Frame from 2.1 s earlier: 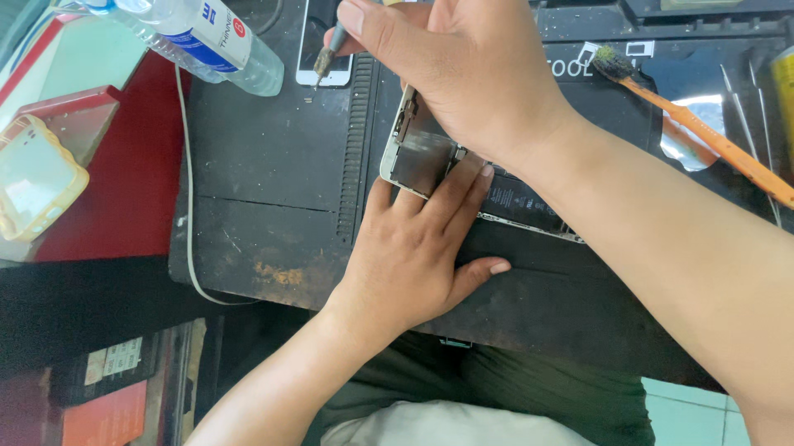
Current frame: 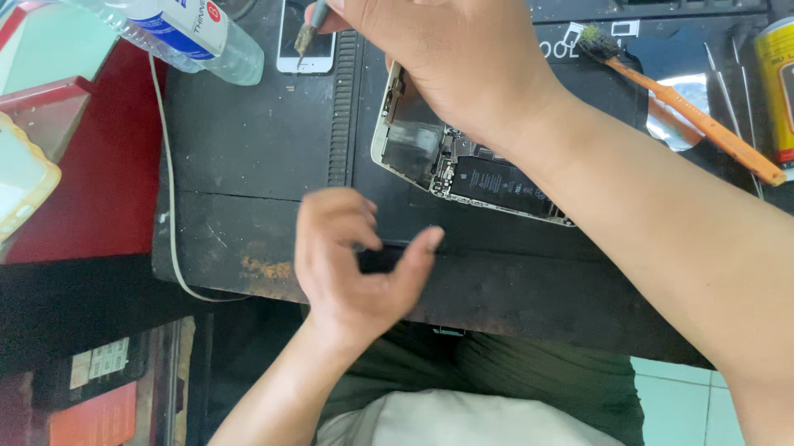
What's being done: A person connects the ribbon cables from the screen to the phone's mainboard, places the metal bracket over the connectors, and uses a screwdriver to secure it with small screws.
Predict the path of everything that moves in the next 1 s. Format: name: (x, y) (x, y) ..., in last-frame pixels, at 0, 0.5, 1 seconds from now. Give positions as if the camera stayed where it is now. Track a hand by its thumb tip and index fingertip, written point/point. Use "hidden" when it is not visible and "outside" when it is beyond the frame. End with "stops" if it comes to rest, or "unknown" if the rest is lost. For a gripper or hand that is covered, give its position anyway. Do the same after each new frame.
left hand: (442, 240)/(380, 225) (444, 228)/(437, 125) (441, 216)/(449, 141)

